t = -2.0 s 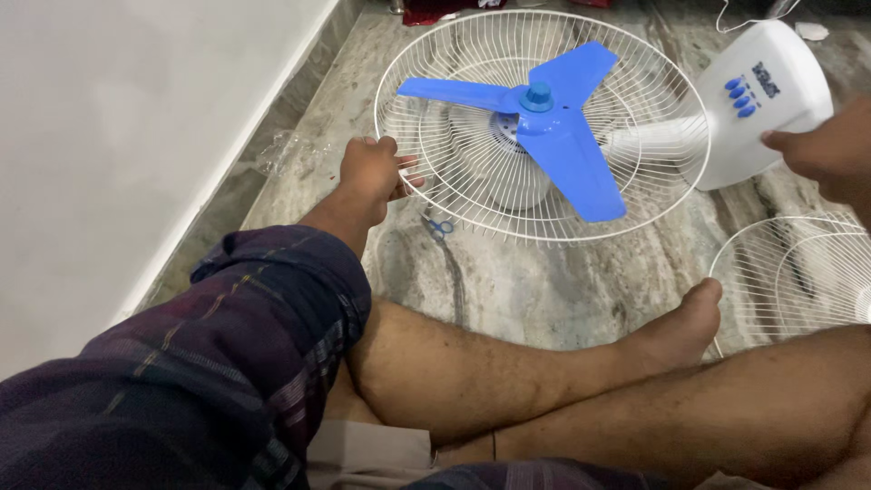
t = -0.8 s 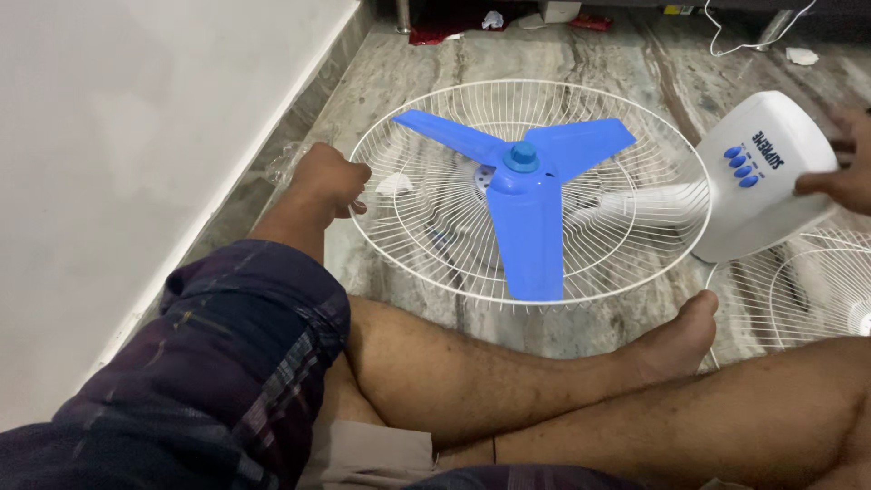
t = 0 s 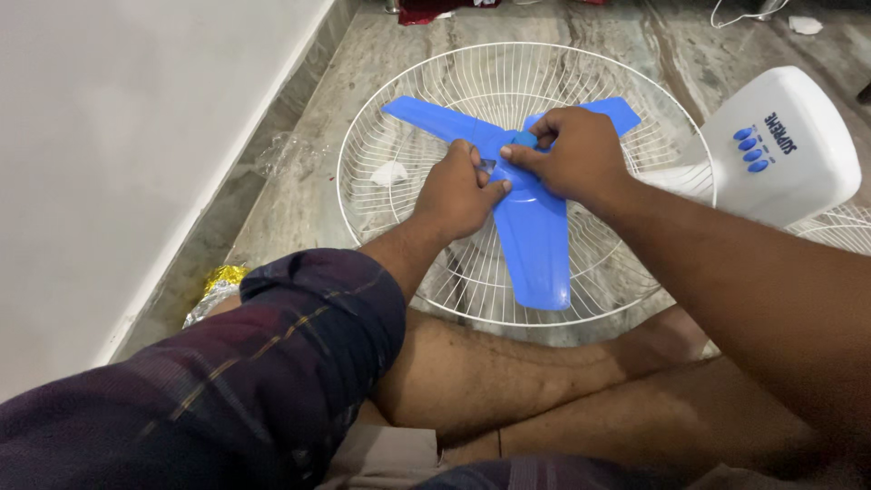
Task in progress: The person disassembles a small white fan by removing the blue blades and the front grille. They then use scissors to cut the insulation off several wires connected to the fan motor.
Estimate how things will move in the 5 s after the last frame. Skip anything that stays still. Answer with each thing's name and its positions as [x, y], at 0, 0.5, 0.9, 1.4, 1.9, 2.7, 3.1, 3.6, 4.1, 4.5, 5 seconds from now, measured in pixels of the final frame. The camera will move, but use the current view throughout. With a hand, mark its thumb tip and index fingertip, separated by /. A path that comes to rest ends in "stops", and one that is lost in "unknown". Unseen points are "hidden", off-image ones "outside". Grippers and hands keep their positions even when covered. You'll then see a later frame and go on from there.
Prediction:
blue three-blade propeller: [517, 161] [512, 157] [508, 150] [507, 147] [502, 151] [505, 147] [506, 152] stops
thin blue screwdriver: [483, 163] [482, 161] [442, 142] [391, 118] [390, 121] [395, 126] [396, 127] [398, 129] [402, 131] stops
left hand: [508, 187]/[476, 167] [503, 184]/[475, 168] [460, 123]/[413, 117] [446, 139]/[406, 126] [446, 137]/[411, 126] [445, 135]/[410, 129] [446, 139]/[414, 131] stops
right hand: [509, 156]/[535, 141] [514, 160]/[517, 135] [510, 157]/[510, 128] [506, 163]/[520, 137] [498, 162]/[528, 141] [498, 162]/[526, 136] [510, 164]/[527, 137] [507, 181]/[538, 148] [515, 188]/[543, 168] [514, 181]/[540, 155] [517, 163]/[508, 118]

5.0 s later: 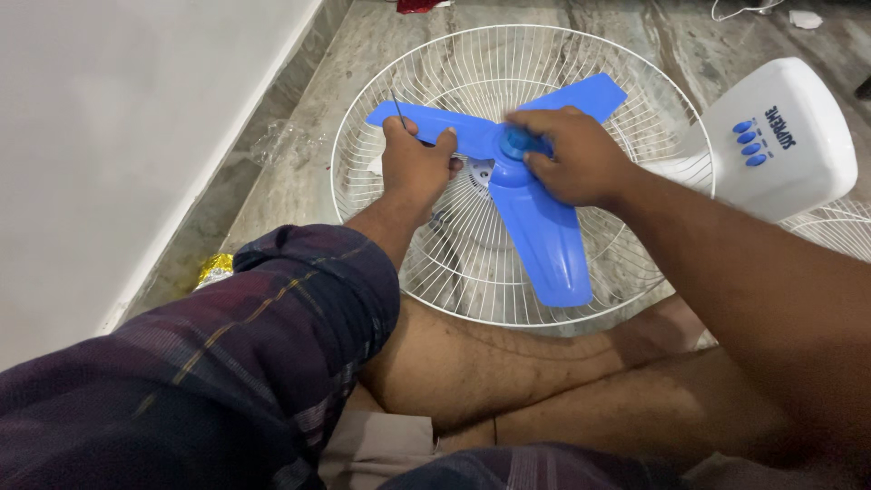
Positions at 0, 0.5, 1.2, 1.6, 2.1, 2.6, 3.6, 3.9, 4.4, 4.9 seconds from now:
blue blade cap nut: [517, 140] [519, 144] [522, 142] [528, 140] [534, 156] [589, 126] [588, 176] [590, 180] [579, 191] [585, 187]
left hand: [451, 134]/[418, 129] [454, 133]/[422, 127] [456, 133]/[424, 127] [456, 134]/[424, 127] [463, 139]/[429, 129] [450, 131]/[419, 124] [446, 128]/[421, 117] [446, 131]/[421, 119] [445, 135]/[421, 122] [443, 121]/[418, 111]
right hand: [520, 160]/[512, 113] [514, 167]/[505, 126] [512, 160]/[521, 130] [517, 150]/[534, 122] [517, 120]/[553, 164] [590, 91]/[577, 130] [580, 147]/[573, 169] [568, 157]/[567, 164] [522, 141]/[538, 158] [530, 129]/[553, 149]

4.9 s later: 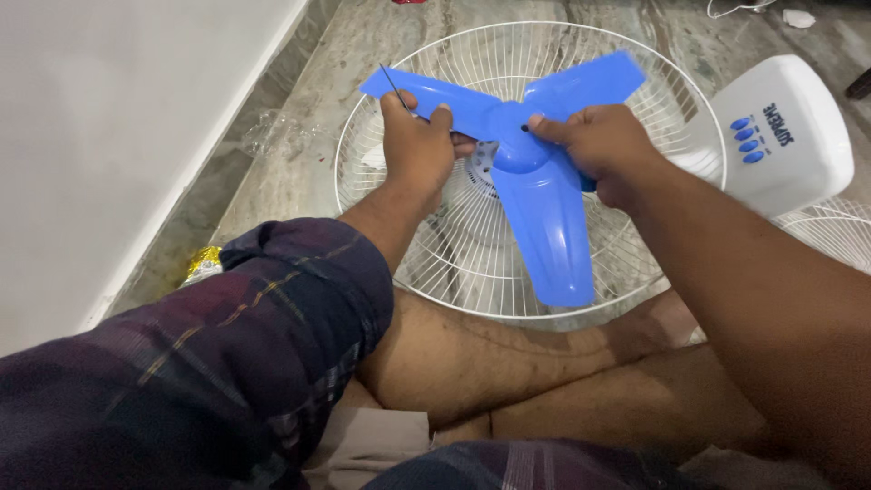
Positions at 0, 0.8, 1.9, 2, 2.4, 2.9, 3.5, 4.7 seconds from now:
blue three-blade propeller: [521, 135] [524, 132] [528, 121] [529, 123] [535, 123] [533, 142] [532, 128] [604, 87]
white wire rear grille: [525, 170] [525, 170] [526, 163] [527, 165] [529, 170] [528, 172] [525, 171] [535, 148]
blue blade cap nut: [588, 182] [600, 213] [591, 220] [591, 219] [591, 215] [590, 210] hidden hidden
thin blue screwdriver: [406, 105] [395, 104] [320, 111] [322, 110] [324, 101] [328, 95] [327, 94] hidden
left hand: [445, 113]/[420, 102] [440, 105]/[415, 98] [346, 143]/[355, 145] [348, 145]/[354, 146] [360, 133]/[362, 138] [358, 107]/[361, 136] [359, 111]/[361, 134] [351, 108]/[354, 121]
right hand: [534, 122]/[556, 143] [546, 172]/[545, 195] [557, 161]/[546, 185] [564, 164]/[552, 179] [573, 151]/[559, 167] [556, 125]/[527, 168] [547, 125]/[533, 140] [704, 54]/[724, 54]

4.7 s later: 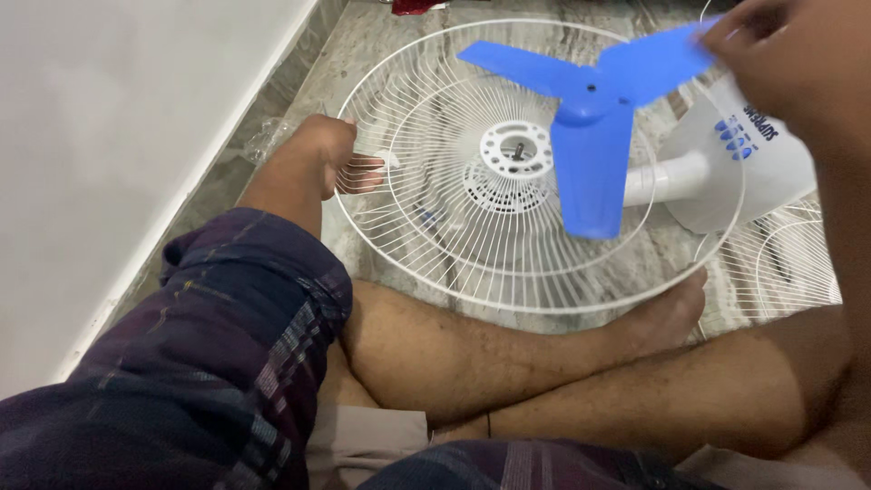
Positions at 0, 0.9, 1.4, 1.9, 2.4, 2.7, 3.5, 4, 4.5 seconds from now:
blue three-blade propeller: [592, 93] [355, 84] [368, 70] [388, 74] stops
white wire rear grille: [523, 155] [363, 125] [384, 108] [392, 116] stops
blue blade cap nut: hidden [662, 209] [612, 169] [595, 161] [545, 197] [473, 128] [393, 114] stops
thin blue screwdriver: hidden [243, 177] [311, 163] [397, 144] [509, 120] [516, 136] [535, 173] [635, 182] [625, 187]
left hand: [348, 123]/[352, 135] [293, 159]/[303, 165] [307, 156]/[310, 169] [296, 113]/[305, 124] [546, 191]/[515, 160] [464, 127]/[427, 113] [520, 184]/[526, 208] [505, 190]/[453, 138] [510, 239]/[477, 139]
right hand: [687, 57]/[707, 56] [640, 152]/[629, 167] [625, 163]/[608, 143] [614, 148]/[597, 140] [559, 203]/[554, 165] [570, 177]/[569, 155] [553, 202]/[535, 186] [644, 163]/[637, 169] [596, 197]/[600, 203]

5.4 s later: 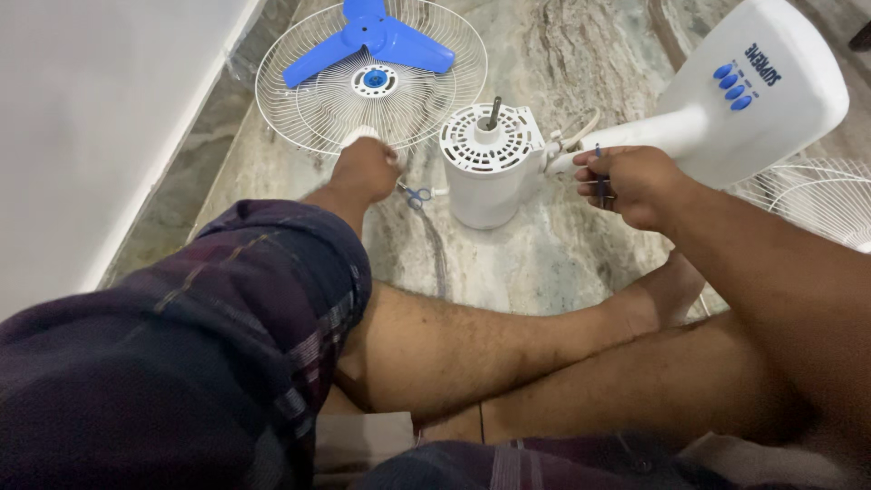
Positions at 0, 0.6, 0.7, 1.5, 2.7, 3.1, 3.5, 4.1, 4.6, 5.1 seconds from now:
white fan body with motor and base: [653, 133] [653, 133] [653, 133] [637, 137] [601, 137] [601, 137] [616, 121] stops
thin blue screwdriver: [599, 170] hidden hidden hidden [523, 200] [518, 214] [452, 142] [466, 143] stops
small blue-handled scissors: [414, 196] [400, 215] [399, 217] hidden hidden hidden [407, 212] hidden hidden hidden
white wing bolt: hidden hidden hidden [540, 177] [540, 177] [540, 177] [530, 161] [521, 160] [525, 160] [526, 165]
left hand: [404, 170]/[394, 156] [393, 205]/[384, 199] [413, 165]/[389, 175] [484, 189]/[470, 211] [524, 205]/[522, 196] [508, 218]/[504, 216] [451, 160]/[444, 163] [464, 164]/[459, 164] stops
right hand: [594, 158]/[579, 166] [594, 162]/[598, 166] [597, 158]/[599, 164] [628, 136]/[623, 157] [518, 221]/[513, 224] [521, 212]/[541, 204] [543, 166]/[566, 147] [562, 174]/[552, 176] [563, 160]/[540, 150] [537, 175]/[537, 162]

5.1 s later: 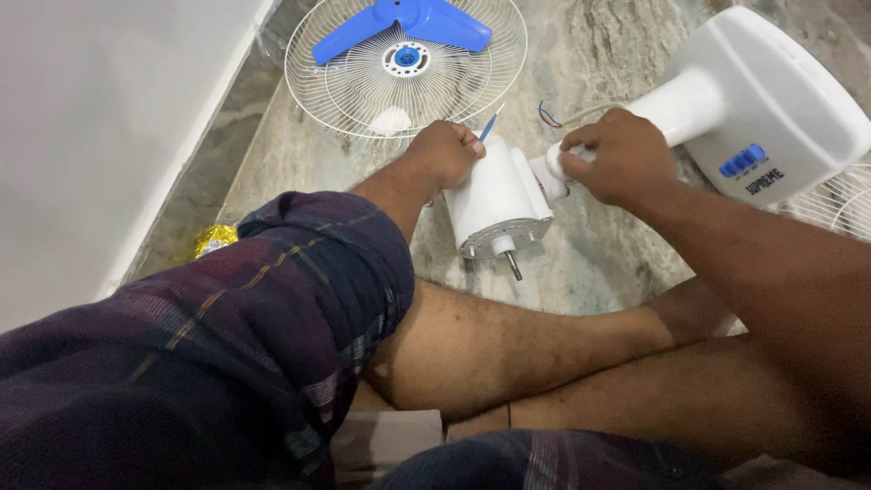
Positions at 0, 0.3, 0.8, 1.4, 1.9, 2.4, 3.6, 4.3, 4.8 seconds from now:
white fan body with motor and base: [656, 116] [666, 110] [657, 112] [665, 109] [664, 110] [663, 108] [670, 110] [670, 108] [624, 133]
thin blue screwdriver: [489, 127] [489, 127] [489, 128] [488, 128] [490, 125] [489, 126] [493, 124] [491, 124] [466, 110]
white wing bolt: [577, 152] [582, 142] [578, 149] [575, 149] [581, 148] [578, 147] [584, 143] [592, 142] [643, 60]
left hand: [485, 150]/[481, 153] [485, 150]/[480, 151] [486, 149]/[481, 153] [487, 148]/[482, 152] [486, 146]/[482, 151] [487, 147]/[483, 151] [489, 146]/[484, 150] [487, 145]/[483, 151] [467, 128]/[459, 124]
right hand: [567, 167]/[567, 152] [601, 136]/[586, 111] [564, 161]/[573, 146] [580, 161]/[583, 135] [571, 165]/[581, 141] [577, 159]/[581, 137] [594, 149]/[584, 154] [597, 151]/[584, 145] [628, 71]/[646, 51]

